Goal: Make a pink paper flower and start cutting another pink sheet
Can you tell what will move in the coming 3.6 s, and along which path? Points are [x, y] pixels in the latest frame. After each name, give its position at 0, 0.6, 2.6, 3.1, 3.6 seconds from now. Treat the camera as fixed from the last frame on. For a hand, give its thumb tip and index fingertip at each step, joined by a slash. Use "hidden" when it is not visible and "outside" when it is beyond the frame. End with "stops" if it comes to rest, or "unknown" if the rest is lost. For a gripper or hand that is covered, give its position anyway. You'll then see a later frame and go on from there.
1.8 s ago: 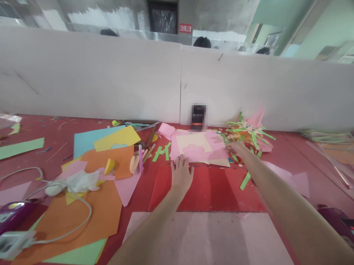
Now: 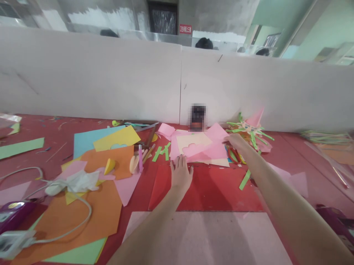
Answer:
large pink paper sheet: [209, 144] hidden [217, 173] hidden [202, 149]
left hand: [190, 167]/[186, 156] [190, 167]/[185, 156] [201, 167]/[202, 160] [189, 160]/[195, 161] [168, 150]/[179, 152]

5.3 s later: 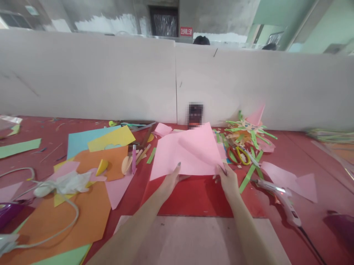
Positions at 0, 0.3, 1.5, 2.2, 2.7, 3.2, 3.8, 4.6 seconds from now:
large pink paper sheet: [187, 153] [183, 153] [195, 154] [204, 156] [213, 153] [187, 160] stops
right hand: [216, 166]/[215, 166] [212, 168]/[211, 167] [214, 163]/[212, 165] [227, 162]/[227, 159] [225, 162]/[228, 156] [207, 166]/[207, 158] [208, 167]/[205, 160] [208, 165]/[205, 161]

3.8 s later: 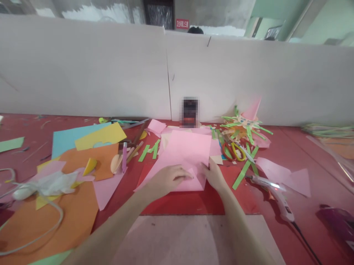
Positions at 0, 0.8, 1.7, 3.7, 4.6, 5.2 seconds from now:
large pink paper sheet: [183, 159] [183, 157] [189, 154] [189, 151] stops
left hand: [184, 177]/[194, 178] [173, 162]/[183, 167] [176, 156]/[191, 161] [173, 160]/[176, 168] [173, 161]/[177, 166] [172, 156]/[180, 161]
right hand: [202, 164]/[199, 157] [202, 163]/[199, 158] [210, 159]/[206, 159] [216, 159]/[212, 154] stops

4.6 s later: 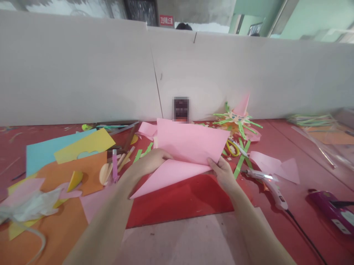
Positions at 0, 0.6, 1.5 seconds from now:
left hand: [167, 165]/[173, 170] [166, 161]/[175, 164] [167, 158]/[176, 161]
right hand: [209, 160]/[206, 153] [209, 160]/[206, 151] [208, 161]/[205, 160]

